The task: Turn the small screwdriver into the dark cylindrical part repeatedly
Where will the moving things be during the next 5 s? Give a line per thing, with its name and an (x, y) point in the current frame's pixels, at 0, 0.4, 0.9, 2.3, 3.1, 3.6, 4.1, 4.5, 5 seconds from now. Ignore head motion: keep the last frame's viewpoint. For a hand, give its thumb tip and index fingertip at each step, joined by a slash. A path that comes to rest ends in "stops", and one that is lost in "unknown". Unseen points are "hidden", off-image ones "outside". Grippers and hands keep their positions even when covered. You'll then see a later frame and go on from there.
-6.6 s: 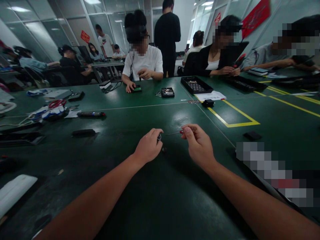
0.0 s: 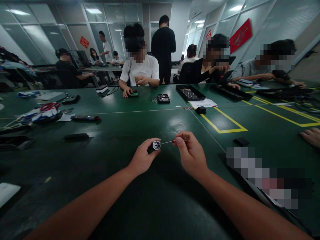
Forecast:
right hand: (177, 138)/(175, 137) (171, 148)/(169, 146) (178, 139)/(172, 139) (175, 142)/(171, 142) (178, 140)/(174, 137) (176, 142)/(175, 140) (176, 141)/(175, 139) (177, 135)/(172, 138) (182, 133)/(177, 136)

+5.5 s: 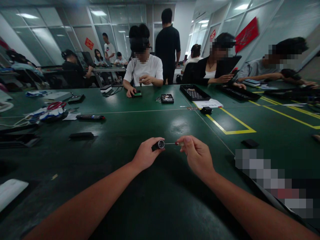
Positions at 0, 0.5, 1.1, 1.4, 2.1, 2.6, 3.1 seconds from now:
small red-handled screwdriver: (177, 143) (177, 143) (177, 141) (178, 140) (180, 139) stops
dark cylindrical part with silver rim: (158, 145) (159, 145) (158, 145) (159, 145) (156, 142) (152, 145) (149, 158)
left hand: (163, 149)/(165, 140) (163, 149)/(165, 141) (162, 148)/(165, 140) (163, 149)/(165, 140) (159, 145)/(161, 138) (159, 148)/(157, 147) (151, 167)/(152, 162)
right hand: (185, 136)/(177, 143) (182, 138)/(177, 140) (182, 139)/(179, 137) (185, 135)/(179, 138) (188, 133)/(183, 136) stops

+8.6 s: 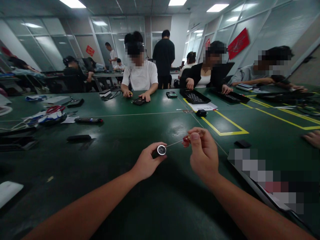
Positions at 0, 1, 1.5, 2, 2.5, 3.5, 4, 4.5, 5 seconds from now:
small red-handled screwdriver: (184, 139) (172, 148) (176, 141) (176, 141) (173, 147) stops
right hand: (192, 133)/(187, 134) (174, 146)/(171, 149) (182, 134)/(178, 138) (183, 135)/(179, 138) (176, 142)/(174, 147) (177, 140)/(175, 139) (176, 140)/(174, 141) (177, 140)/(173, 140) (177, 139)/(174, 139)

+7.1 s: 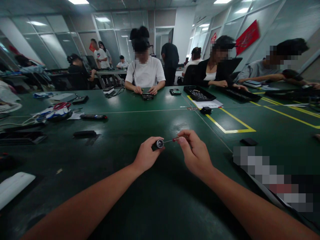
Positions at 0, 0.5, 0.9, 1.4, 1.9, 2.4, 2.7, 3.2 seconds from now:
small red-handled screwdriver: (175, 139) (174, 139) (181, 136) (177, 137) (177, 137) (178, 136) (181, 134) (183, 133)
dark cylindrical part with silver rim: (158, 144) (158, 144) (156, 142) (157, 143) (156, 142) (154, 141) (154, 140) (162, 156)
small dark round insert: hidden hidden hidden hidden (161, 144) (165, 154) (165, 154) (167, 156)
left hand: (163, 148)/(164, 140) (163, 148)/(164, 139) (161, 145)/(163, 137) (161, 147)/(163, 138) (159, 146)/(161, 138) (156, 143)/(158, 136) (157, 143)/(159, 136) (167, 161)/(168, 154)
right hand: (179, 138)/(176, 137) (179, 138)/(176, 136) (185, 128)/(183, 134) (184, 133)/(179, 135) (181, 134)/(179, 136) (183, 133)/(180, 135) (188, 132)/(184, 131) (189, 131)/(186, 130)

